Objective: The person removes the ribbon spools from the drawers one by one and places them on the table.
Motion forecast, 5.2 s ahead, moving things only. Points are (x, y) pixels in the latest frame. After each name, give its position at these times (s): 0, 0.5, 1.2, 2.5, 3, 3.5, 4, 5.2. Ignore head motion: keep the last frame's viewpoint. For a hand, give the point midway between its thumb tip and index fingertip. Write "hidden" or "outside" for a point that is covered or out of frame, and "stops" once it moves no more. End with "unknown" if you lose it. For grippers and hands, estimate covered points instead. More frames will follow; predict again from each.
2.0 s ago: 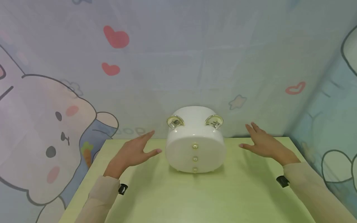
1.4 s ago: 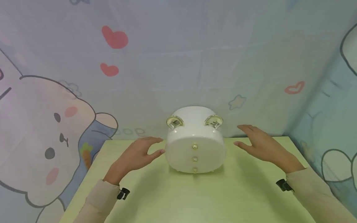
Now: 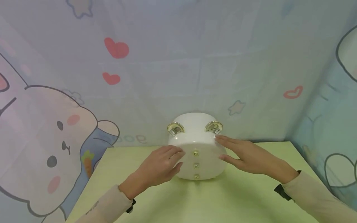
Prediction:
white top drawer with arched front and gold knob: (196, 151) (196, 151) (196, 151) (196, 152) (196, 152) (195, 152) (195, 156) (197, 167)
left hand: (181, 156) (190, 157) (194, 156) (195, 152) (196, 152) (195, 152) (194, 159) (196, 173)

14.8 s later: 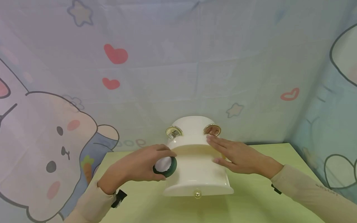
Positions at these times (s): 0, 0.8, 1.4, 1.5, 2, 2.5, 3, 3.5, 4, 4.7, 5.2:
dark green ribbon spool: (165, 165) (147, 170) (136, 171) (135, 171) (131, 174) (127, 179) (127, 181) stops
left hand: (170, 165) (154, 168) (143, 169) (142, 170) (137, 172) (133, 175) (132, 178) (132, 177) (132, 177) (134, 170) (136, 167)

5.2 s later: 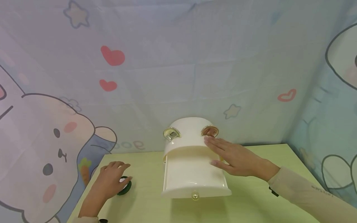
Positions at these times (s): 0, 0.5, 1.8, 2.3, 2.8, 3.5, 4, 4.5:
white top drawer with arched front and gold knob: (195, 180) (195, 180) (195, 180) (195, 180) (195, 180) (194, 178) (194, 173) (193, 168)
left hand: (134, 169) (150, 171) (195, 205) (199, 202) (199, 201) (197, 191) (192, 180) (192, 172)

